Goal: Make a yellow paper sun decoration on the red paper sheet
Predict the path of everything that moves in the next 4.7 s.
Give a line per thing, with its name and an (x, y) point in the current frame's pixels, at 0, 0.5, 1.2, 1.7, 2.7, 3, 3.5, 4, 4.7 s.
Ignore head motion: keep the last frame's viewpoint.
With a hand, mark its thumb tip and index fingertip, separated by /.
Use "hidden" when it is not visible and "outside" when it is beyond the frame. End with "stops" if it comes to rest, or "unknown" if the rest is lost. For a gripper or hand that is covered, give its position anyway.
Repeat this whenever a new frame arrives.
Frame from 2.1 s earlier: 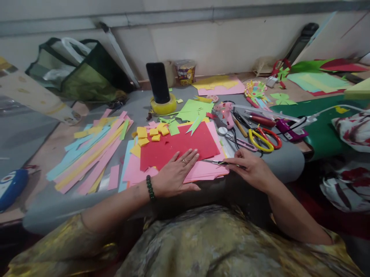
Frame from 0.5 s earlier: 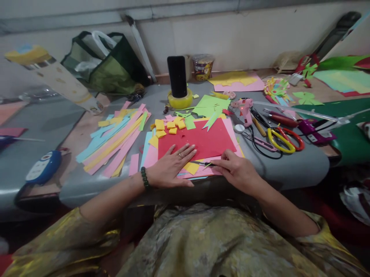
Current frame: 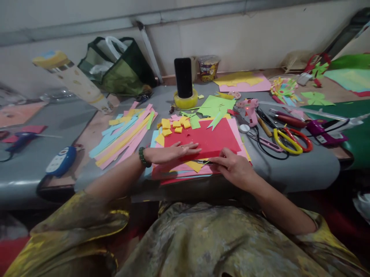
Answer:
small metal knife: (203, 162) (198, 162) (253, 141) (251, 138) stops
red paper strip: hidden hidden (192, 154) (193, 127) (190, 134) (190, 134) (195, 133) stops
left hand: (191, 154)/(201, 152) (189, 156)/(202, 156) (200, 158)/(196, 155) (201, 123)/(193, 129) (190, 121)/(192, 121) (197, 124)/(201, 117) (201, 127)/(205, 134) (204, 132)/(204, 137) (206, 129)/(203, 137)
right hand: (212, 164)/(206, 160) (207, 165)/(199, 161) (264, 144)/(263, 146) (242, 117)/(245, 123) (194, 131)/(187, 132) (198, 120)/(196, 121) (199, 119)/(203, 114) (197, 123)/(202, 118) (198, 125)/(199, 120)

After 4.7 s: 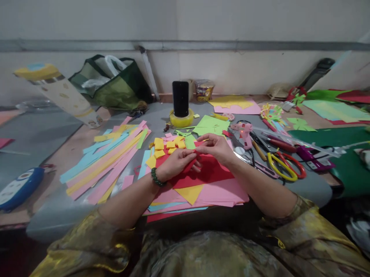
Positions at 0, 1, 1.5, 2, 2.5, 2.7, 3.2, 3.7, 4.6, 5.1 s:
small metal knife: (247, 159) (235, 165) (225, 169) (224, 169) (224, 169) (224, 170) (224, 170) (213, 166) (258, 155) (254, 157)
red paper strip: (191, 160) (190, 160) (191, 163) (190, 165) (190, 165) (190, 165) (191, 166) (194, 172) (186, 160) (191, 152)
left hand: (203, 155)/(200, 163) (200, 153)/(198, 152) (199, 156)/(199, 153) (200, 157)/(199, 155) (199, 157)/(198, 155) (198, 157)/(198, 155) (201, 159)/(200, 158) (206, 169)/(206, 173) (200, 157)/(195, 158) (196, 150)/(192, 153)
right hand: (195, 149)/(196, 143) (269, 168)/(269, 177) (237, 177)/(237, 192) (235, 177)/(237, 191) (235, 177)/(237, 191) (236, 178)/(239, 192) (234, 177)/(236, 192) (224, 176)/(228, 189) (256, 164)/(254, 167) (196, 140)/(199, 135)

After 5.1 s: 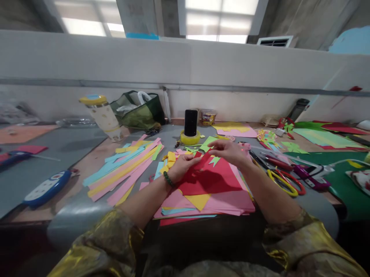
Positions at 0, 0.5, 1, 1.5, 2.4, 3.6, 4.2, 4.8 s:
red paper strip: (200, 162) (199, 153) (204, 157) (200, 161) (202, 163) (202, 163) (199, 168) (200, 166)
left hand: (205, 159)/(201, 163) (202, 145)/(203, 153) (210, 160)/(201, 167) (205, 163)/(200, 171) (206, 162)/(203, 170) (209, 165)/(203, 170) (209, 162)/(204, 170) (211, 161)/(203, 170)
right hand: (204, 151)/(206, 148) (207, 155)/(204, 157) (203, 158)/(205, 153) (203, 160)/(204, 159) stops

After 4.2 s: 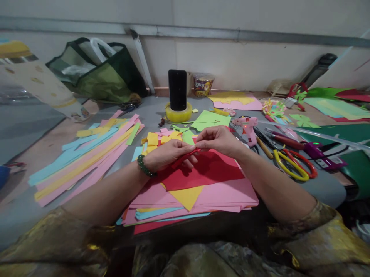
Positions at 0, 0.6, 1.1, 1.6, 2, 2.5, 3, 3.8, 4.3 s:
red paper strip: (188, 155) (189, 153) (192, 152) (193, 149) (194, 150) (195, 149) stops
left hand: (203, 147)/(195, 157) (206, 146)/(194, 158) (202, 154)/(196, 157) (203, 155)/(194, 157) (204, 151)/(197, 155) (203, 154)/(194, 155) (206, 152)/(194, 154) (203, 157)/(190, 156) (199, 159)/(185, 157)
right hand: (192, 148)/(198, 144) (192, 149)/(197, 144) (196, 150)/(199, 144) (194, 150)/(197, 146) (195, 150)/(199, 145) (196, 150)/(199, 144) (196, 150)/(202, 142) (199, 150)/(203, 141) (200, 149)/(206, 140)

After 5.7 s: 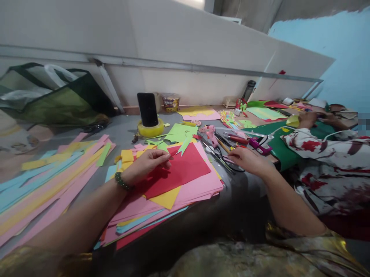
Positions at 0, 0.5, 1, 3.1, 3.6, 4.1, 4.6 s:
red paper strip: (172, 155) (173, 156) (172, 156) (176, 164) (174, 166) stops
yellow-handled scissors: (234, 148) (234, 148) (236, 153) hidden (224, 182) (222, 182) (221, 182)
left hand: (177, 155)/(170, 163) (178, 156)/(170, 164) (177, 157)/(168, 165) (177, 167)/(172, 171) stops
right hand: (231, 156)/(228, 160) (232, 162)/(229, 162) (242, 160)/(237, 164) unknown

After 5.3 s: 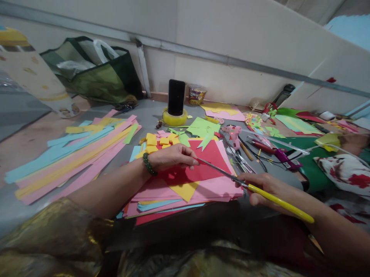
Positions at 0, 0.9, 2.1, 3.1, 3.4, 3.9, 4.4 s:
red paper strip: (196, 162) (189, 148) (190, 146) (171, 152) (171, 152) (171, 152) (175, 149)
yellow-handled scissors: (253, 189) (261, 164) (265, 163) stops
left hand: (201, 167)/(194, 168) (196, 142)/(196, 158) (198, 145)/(190, 149) (179, 128)/(176, 128) (165, 129)/(158, 130) (168, 131)/(164, 130) (171, 149)/(173, 153)
right hand: (246, 200)/(234, 190) (258, 163)/(257, 159) (197, 154)/(192, 144) (204, 134)/(210, 136) (203, 132)/(203, 135) (203, 135)/(201, 138) (203, 136)/(201, 140)

